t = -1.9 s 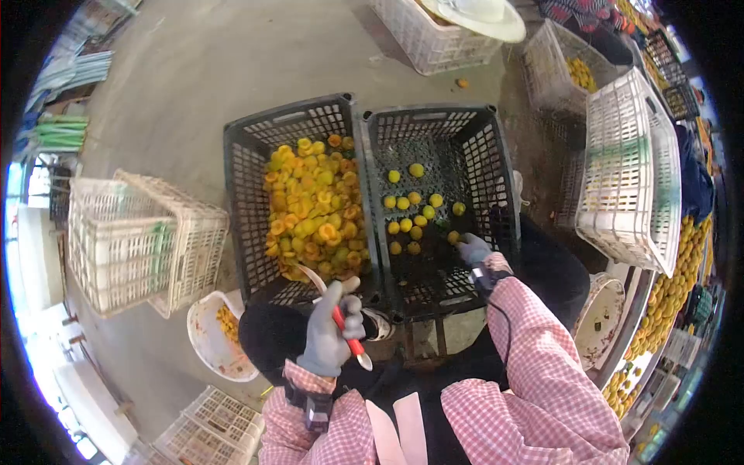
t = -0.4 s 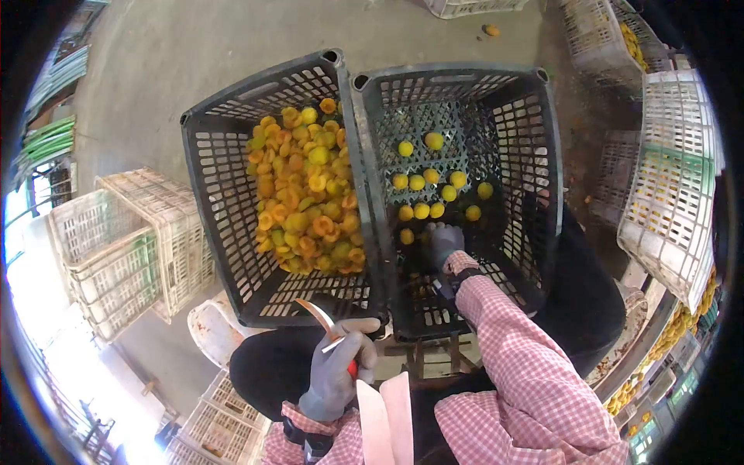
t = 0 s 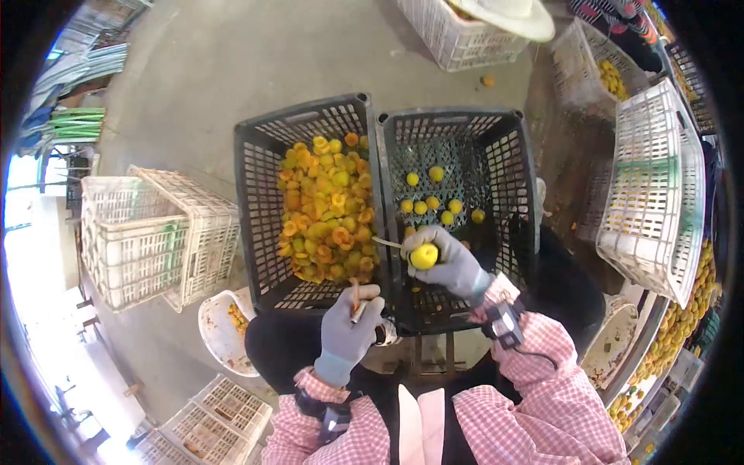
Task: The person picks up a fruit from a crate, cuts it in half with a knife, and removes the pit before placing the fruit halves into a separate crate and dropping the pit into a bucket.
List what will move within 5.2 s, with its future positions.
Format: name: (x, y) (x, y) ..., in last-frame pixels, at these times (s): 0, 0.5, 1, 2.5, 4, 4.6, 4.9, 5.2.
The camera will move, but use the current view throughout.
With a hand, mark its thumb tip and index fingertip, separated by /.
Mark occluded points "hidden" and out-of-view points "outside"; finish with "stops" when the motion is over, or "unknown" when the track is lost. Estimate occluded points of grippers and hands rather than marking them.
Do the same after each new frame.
red-handled curved knife: (356, 305) (425, 439) (457, 447) (456, 450) (457, 463) (420, 458) outside outside
yellow fruit: (424, 256) (464, 414) (473, 437) (468, 439) outside (510, 461) outside outside
green leafy twig: (392, 244) (424, 390) hidden hidden outside (501, 434) hidden hidden
left hand: (376, 303)/(374, 295) (442, 414)/(433, 387) (448, 424)/(448, 419) (450, 432)/(445, 422) (453, 439)/(445, 435) (430, 441)/(422, 433) (459, 464)/(459, 450) (459, 450)/(465, 442)
right hand: (414, 275)/(410, 246) (445, 408)/(445, 395) (446, 439)/(457, 417) (447, 441)/(463, 418) outside/(481, 464) (520, 451)/(526, 420) (489, 463)/(503, 438) outside

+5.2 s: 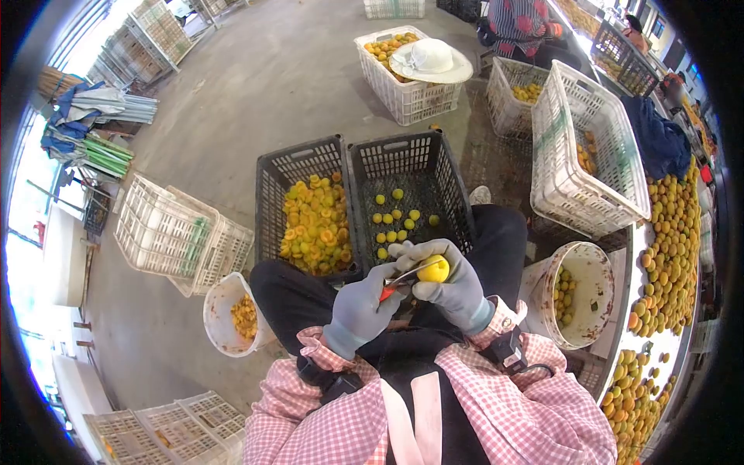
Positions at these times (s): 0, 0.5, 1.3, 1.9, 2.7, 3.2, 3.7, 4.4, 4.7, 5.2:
red-handled curved knife: (393, 286) (398, 288) (401, 272) (400, 255) (389, 233) stops
yellow fruit: (434, 270) (430, 271) (418, 252) (408, 242) (427, 257) (425, 271) (421, 286) (417, 264) (428, 243) hidden
yellow fruit half: hidden hidden hidden hidden hidden hidden hidden (402, 258) (329, 222) hidden
left hand: (399, 295)/(393, 265) (397, 296)/(390, 274) (405, 284)/(389, 273) (399, 268)/(383, 259) (401, 238)/(371, 213) (441, 285)/(417, 250) (431, 291)/(408, 261) (422, 253)/(405, 263) (300, 215)/(341, 224) (313, 228)/(336, 234)
right hand: (419, 293)/(419, 255) (420, 291)/(414, 259) (406, 263)/(401, 236) (420, 237)/(398, 231) (441, 233)/(418, 248) (424, 238)/(412, 246) (404, 267)/(393, 254) (430, 232)/(415, 251) (433, 212)/(416, 236) (411, 236)/(412, 238)

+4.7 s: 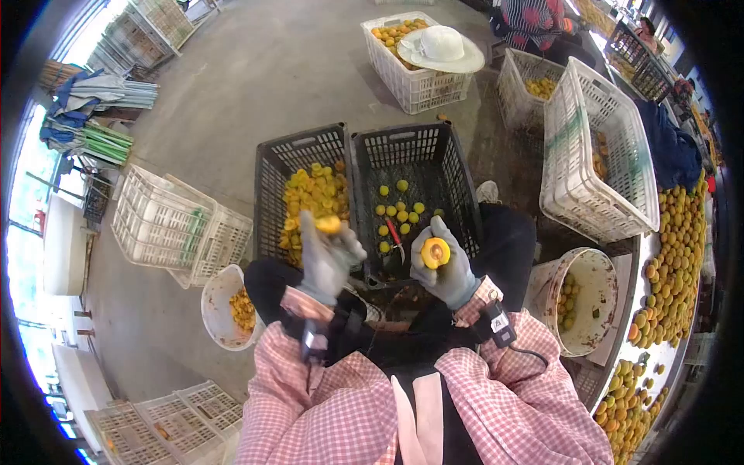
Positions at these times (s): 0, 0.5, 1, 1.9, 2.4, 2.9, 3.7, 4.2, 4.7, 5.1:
red-handled curved knife: (395, 236) (395, 236) (391, 228) (362, 224) (386, 247) (332, 246) (326, 274) (335, 278) (325, 292) (345, 295)
yellow fruit: (435, 252) hidden hidden hidden (438, 253) (404, 297) (399, 310) (401, 312) (398, 322) (410, 312)
left hand: (297, 217)/(341, 227) (313, 225)/(336, 232) (334, 219)/(351, 227) (373, 232)/(380, 232) (390, 269)/(364, 226) (347, 230)/(371, 222) (360, 261)/(384, 254) (357, 267)/(382, 250) (349, 275)/(380, 278) (379, 279)/(399, 288)
right hand: (442, 218)/(422, 244) (415, 232)/(416, 234) (390, 241)/(400, 239) (383, 274)/(387, 277) (443, 228)/(430, 226) (413, 275)/(396, 272) (393, 320)/(385, 305) (390, 321)/(389, 308) (386, 334)/(386, 316) (401, 327)/(391, 306)

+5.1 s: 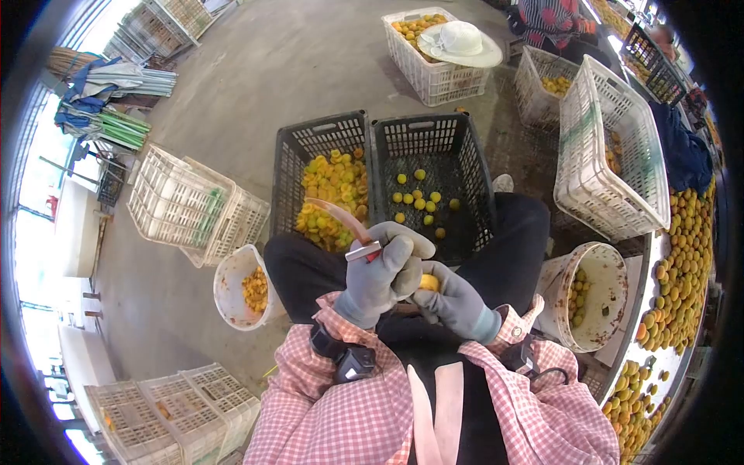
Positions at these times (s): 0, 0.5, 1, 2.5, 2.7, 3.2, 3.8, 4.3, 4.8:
red-handled curved knife: (367, 248) (328, 264) (343, 268) (339, 262) (358, 281) (330, 276) (343, 231) (352, 259) (320, 225)
yellow fruit: (427, 282) (417, 291) (418, 293) (409, 301) (409, 303) (411, 308) (409, 278) (408, 268) (407, 257)
left hand: (400, 238)/(419, 250) (355, 254)/(384, 251) (382, 264)/(404, 262) (373, 247)/(397, 255) (391, 265)/(411, 270) (359, 268)/(390, 270) (366, 215)/(391, 220) (376, 220)/(398, 220) (335, 195)/(368, 192)
right hand: (418, 297)/(408, 276) (409, 307)/(401, 284) (406, 306)/(401, 290) (407, 303)/(395, 294) (392, 320)/(390, 291) (397, 320)/(398, 286) (402, 284)/(401, 268) (421, 243)/(411, 243) (423, 232)/(410, 222)

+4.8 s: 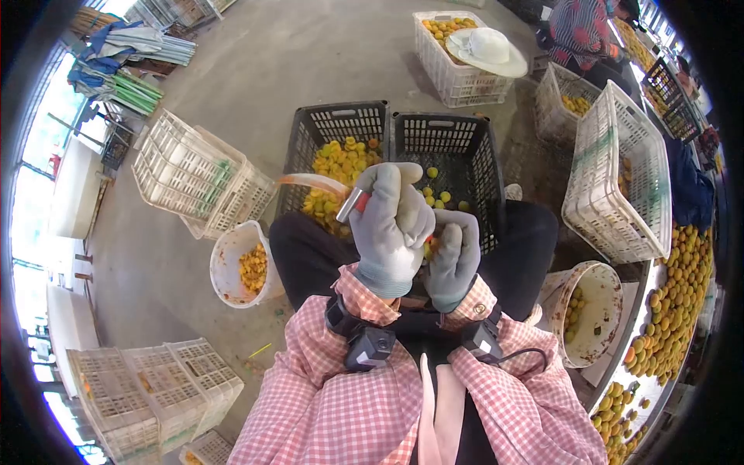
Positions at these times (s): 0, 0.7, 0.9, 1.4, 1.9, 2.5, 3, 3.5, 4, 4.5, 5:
red-handled curved knife: (355, 201) (350, 186) (374, 204) (418, 228) (431, 245) (424, 227) (426, 235) (432, 228) (425, 242) (423, 231) (412, 230)
yellow fruit: (430, 246) (438, 243) (457, 233) (444, 244) (443, 247) (441, 251) (452, 254) (455, 235) (442, 261) (441, 257) (428, 261)
left hand: (375, 172)/(408, 174) (384, 163)/(404, 169) (405, 193)/(413, 189) (444, 227)/(439, 227) (453, 237)/(446, 244) (443, 220)/(440, 232) (450, 231)/(448, 240) (448, 233)/(438, 241) (445, 238)/(434, 246) (444, 229)/(446, 236) (437, 223)/(433, 243)
right hand: (450, 223)/(436, 213) (445, 232)/(425, 231) (468, 228)/(451, 215) (456, 227)/(449, 228) (468, 225)/(454, 247) (456, 220)/(443, 239) (453, 252)/(454, 248) (473, 223)/(456, 230) (451, 236)/(434, 245) (448, 246)/(447, 254) (424, 275)/(434, 245)

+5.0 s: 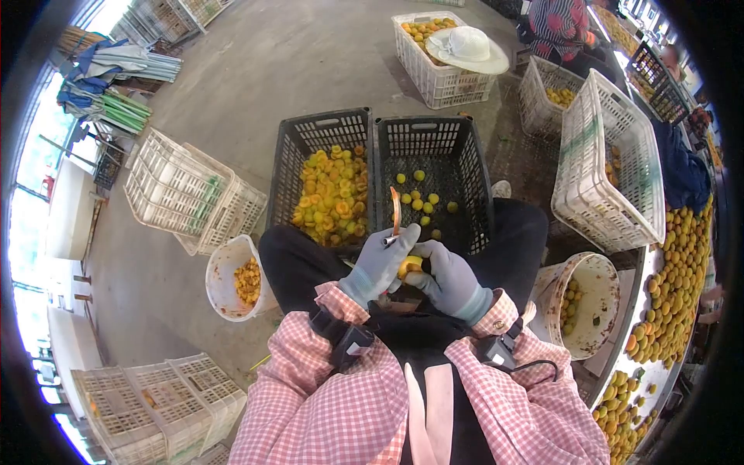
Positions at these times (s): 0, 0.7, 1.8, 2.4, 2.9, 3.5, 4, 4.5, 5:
red-handled curved knife: (393, 236) (422, 236) (416, 242) (414, 254) (397, 234) (363, 243) (373, 225) (394, 211) (360, 187)
yellow fruit: (410, 266) (437, 252) (441, 253) (429, 263) (415, 246) (597, 269) hidden hidden hidden
left hand: (417, 229)/(415, 248) (441, 233)/(429, 237) (445, 234)/(435, 245) (427, 233)/(434, 257) (411, 230)/(417, 236) (371, 212)/(366, 239) (379, 191)/(370, 214) (398, 213)/(402, 223) (369, 189)/(374, 193)
right hand: (407, 280)/(416, 250) (451, 232)/(427, 245) (452, 215)/(438, 223) (462, 242)/(450, 229) (432, 231)/(413, 226) (595, 277)/(599, 258) (574, 237)/(567, 232) (402, 185)/(383, 192) (420, 194)/(420, 189)

